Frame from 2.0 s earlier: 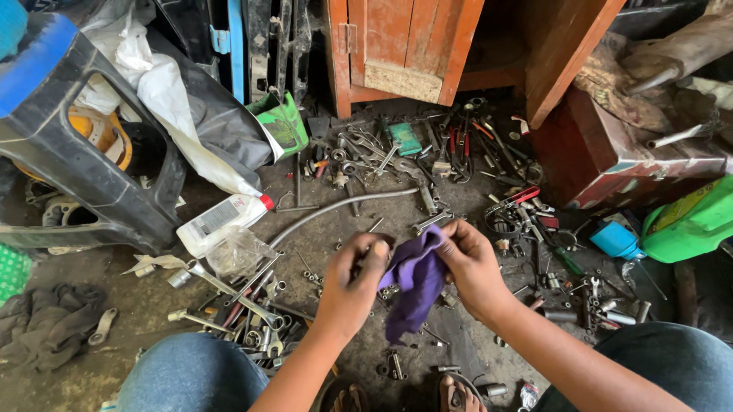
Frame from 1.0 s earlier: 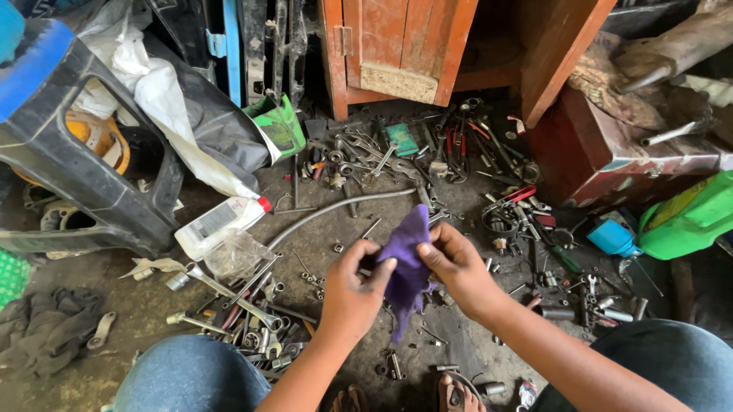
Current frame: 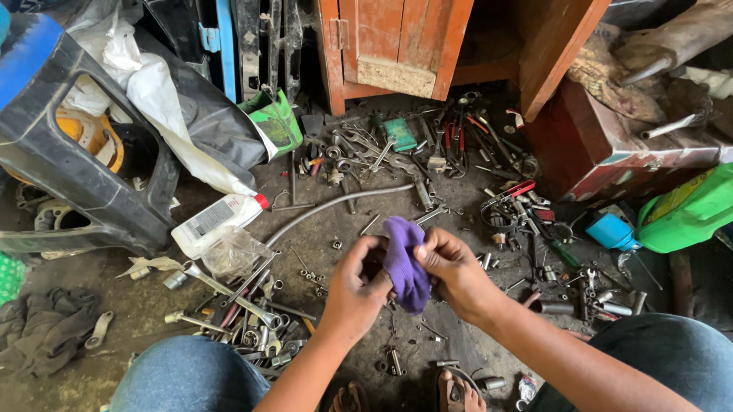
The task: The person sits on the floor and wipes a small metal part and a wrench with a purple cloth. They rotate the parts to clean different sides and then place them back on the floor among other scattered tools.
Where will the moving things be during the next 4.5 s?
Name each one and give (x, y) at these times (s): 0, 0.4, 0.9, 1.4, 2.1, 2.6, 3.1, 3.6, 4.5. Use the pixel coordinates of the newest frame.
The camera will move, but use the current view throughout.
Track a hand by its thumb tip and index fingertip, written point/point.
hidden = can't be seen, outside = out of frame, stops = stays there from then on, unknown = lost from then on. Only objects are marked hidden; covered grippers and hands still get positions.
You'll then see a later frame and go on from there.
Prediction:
purple cloth: (405, 265) (436, 275) (504, 199) (484, 231) (429, 257) (389, 266) (374, 283) (383, 256) (455, 273)
small dark metal part: (370, 267) (349, 258) hidden hidden hidden hidden hidden hidden hidden
left hand: (402, 269)/(396, 258) (369, 265)/(367, 256) (252, 285)/(245, 280) (311, 249)/(298, 257) (401, 241)/(404, 255) (348, 223)/(370, 229) (355, 222)/(363, 236) (336, 214)/(345, 218) (561, 340)/(540, 336)
right hand: (420, 248)/(427, 257) (464, 207)/(462, 215) (542, 158)/(535, 171) (524, 171)/(515, 184) (444, 210)/(437, 213) (427, 243)/(412, 242) (408, 252)/(413, 239) (394, 225)/(401, 221) (461, 292)/(441, 295)

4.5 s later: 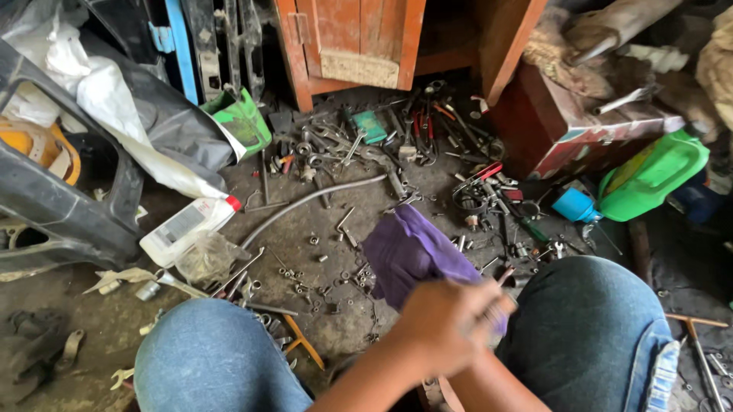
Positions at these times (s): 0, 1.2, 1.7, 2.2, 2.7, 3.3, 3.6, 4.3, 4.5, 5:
purple cloth: (415, 254) (508, 234) (482, 270) (435, 263) (469, 275) (450, 279) (465, 277) (471, 272) (479, 275) (465, 265)
large metal socket: (396, 262) (396, 262) (352, 294) (398, 241) (405, 243) (415, 247) (418, 247) (423, 250) (443, 271) (434, 269)
left hand: (507, 303)/(491, 303) (383, 281)/(387, 267) (369, 291)/(362, 289) (399, 242)/(398, 237) (410, 235)/(436, 256) (403, 236)/(419, 236) (413, 251)/(430, 244) (427, 266)/(402, 225) (403, 262)/(397, 233) (387, 262)/(370, 259)
right hand: (425, 273)/(406, 277) (493, 189)/(487, 195) (443, 233)/(432, 225) (402, 257)/(393, 224) (415, 266)/(408, 245) (417, 269)/(417, 233) (413, 277)/(420, 248) (412, 271)/(405, 242) (422, 259)/(402, 262) (435, 289)/(419, 257)

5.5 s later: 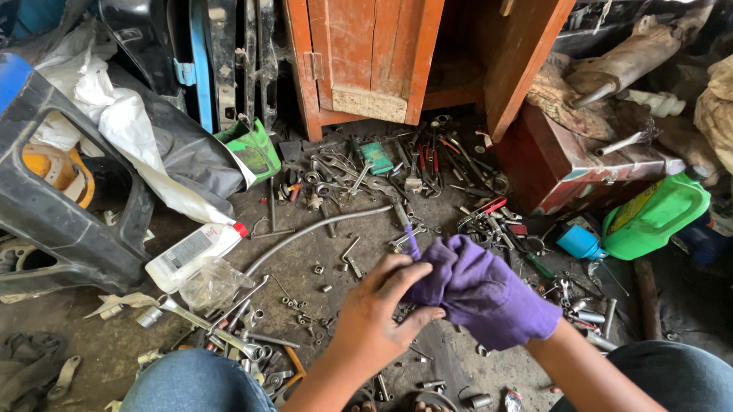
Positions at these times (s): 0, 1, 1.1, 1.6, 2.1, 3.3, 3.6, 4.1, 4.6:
purple cloth: (479, 293) (444, 308) (449, 300) (432, 297) (449, 288) (459, 291) (464, 308) (462, 290) (457, 306)
left hand: (440, 311)/(422, 266) (405, 274)/(404, 258) (418, 280)/(406, 245) (386, 259)/(394, 247) (401, 272)/(406, 248) (429, 282)/(424, 272) (440, 290)/(423, 278) (421, 284)/(415, 264) (437, 293)/(427, 291)
right hand: (438, 314)/(423, 289) (408, 308)/(402, 283) (413, 295)/(408, 281) (406, 300)/(399, 276) (424, 278)/(418, 270) (435, 265)/(426, 268) (433, 272)/(422, 284) (426, 279)/(425, 264) (440, 274)/(436, 265)

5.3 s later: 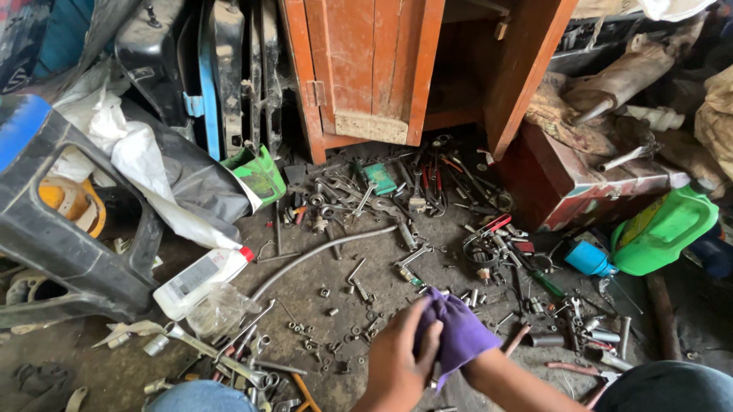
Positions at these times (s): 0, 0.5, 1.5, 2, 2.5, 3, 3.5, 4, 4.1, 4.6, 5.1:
purple cloth: (458, 332) (444, 335) (445, 331) (452, 338) (443, 359) (450, 310) (451, 311) (441, 320) (450, 315) (445, 326) (433, 304)
large metal socket: hidden hidden hidden hidden hidden hidden (395, 311) (453, 321) (444, 320) (414, 327) (354, 344)
left hand: (431, 322)/(426, 301) (396, 298)/(404, 297) (391, 301)/(408, 300) (396, 289)/(403, 299) (399, 301)/(402, 312) (404, 293)/(410, 298) (417, 319)/(412, 305) (378, 295)/(374, 279) (388, 303)/(389, 278) (428, 354)/(412, 306) (364, 363)/(349, 349)
right hand: (425, 324)/(423, 309) (414, 342)/(401, 308) (416, 329)/(406, 310) (420, 344)/(423, 320) (418, 348)/(413, 323) (437, 306)/(424, 299) (440, 313)/(426, 288) (459, 280)/(440, 279) (463, 283)/(445, 281) (436, 300)/(425, 294) (434, 289)/(432, 278)

